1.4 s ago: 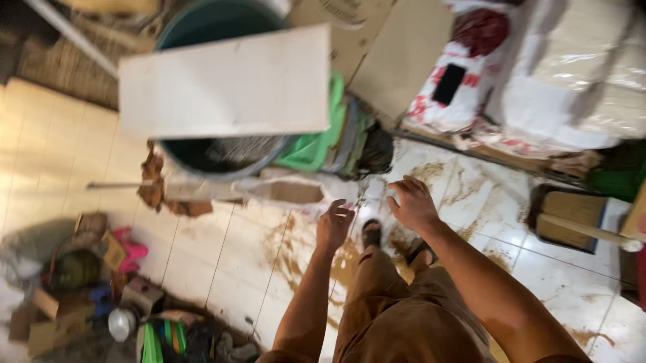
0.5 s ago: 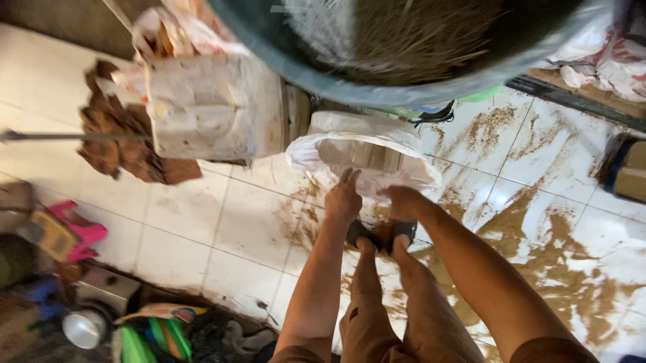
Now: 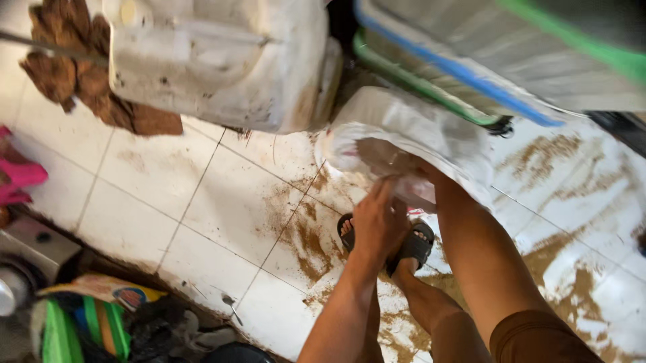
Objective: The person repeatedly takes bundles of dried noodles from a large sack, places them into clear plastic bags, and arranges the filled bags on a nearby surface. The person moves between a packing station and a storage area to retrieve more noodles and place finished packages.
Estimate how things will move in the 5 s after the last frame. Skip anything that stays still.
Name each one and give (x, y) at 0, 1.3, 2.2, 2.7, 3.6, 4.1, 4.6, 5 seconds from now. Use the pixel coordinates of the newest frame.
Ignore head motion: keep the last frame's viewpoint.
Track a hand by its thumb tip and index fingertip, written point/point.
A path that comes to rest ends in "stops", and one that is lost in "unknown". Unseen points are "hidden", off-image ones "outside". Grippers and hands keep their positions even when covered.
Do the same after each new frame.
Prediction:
left hand: (394, 200)/(405, 179) outside unknown
right hand: (420, 152)/(423, 138) outside/(632, 277) unknown

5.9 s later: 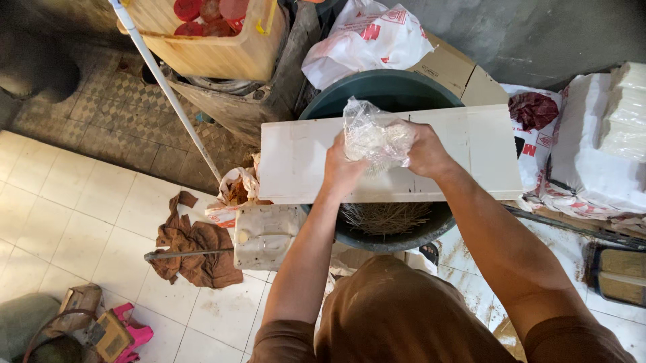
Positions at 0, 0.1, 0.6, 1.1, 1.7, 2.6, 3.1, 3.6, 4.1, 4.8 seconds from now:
clear plastic bag of dried noodles: (376, 140) (381, 135) (376, 132) (374, 136) (370, 139) (372, 133) (400, 208) (325, 105) (415, 197) (373, 143)
left hand: (380, 156)/(364, 124) (377, 150)/(364, 120) (381, 142)/(365, 121) (377, 151)/(360, 123) (375, 155)/(357, 133) (372, 151)/(368, 137) (396, 205)/(384, 175) (316, 125)/(312, 112) (395, 201)/(386, 181) (378, 168)/(363, 142)
right hand: (384, 153)/(382, 130) (381, 152)/(381, 125) (383, 140)/(384, 126) (378, 151)/(381, 131) (377, 157)/(378, 130) (380, 152)/(383, 125) (412, 207)/(407, 188) (340, 121)/(339, 106) (406, 190)/(404, 171) (384, 162)/(383, 141)

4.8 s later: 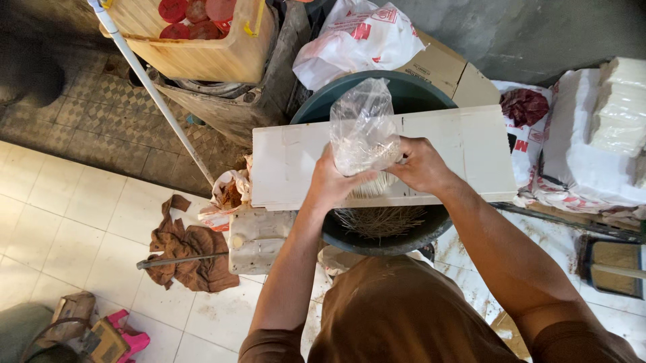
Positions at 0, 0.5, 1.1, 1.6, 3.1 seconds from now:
left hand: (371, 173)/(356, 146) (369, 159)/(350, 130) (360, 166)/(348, 143) (365, 172)/(357, 159) (375, 170)/(361, 140)
right hand: (377, 165)/(376, 144) (370, 166)/(381, 130) (373, 162)/(377, 134) (376, 168)/(379, 142) (380, 162)/(385, 136)

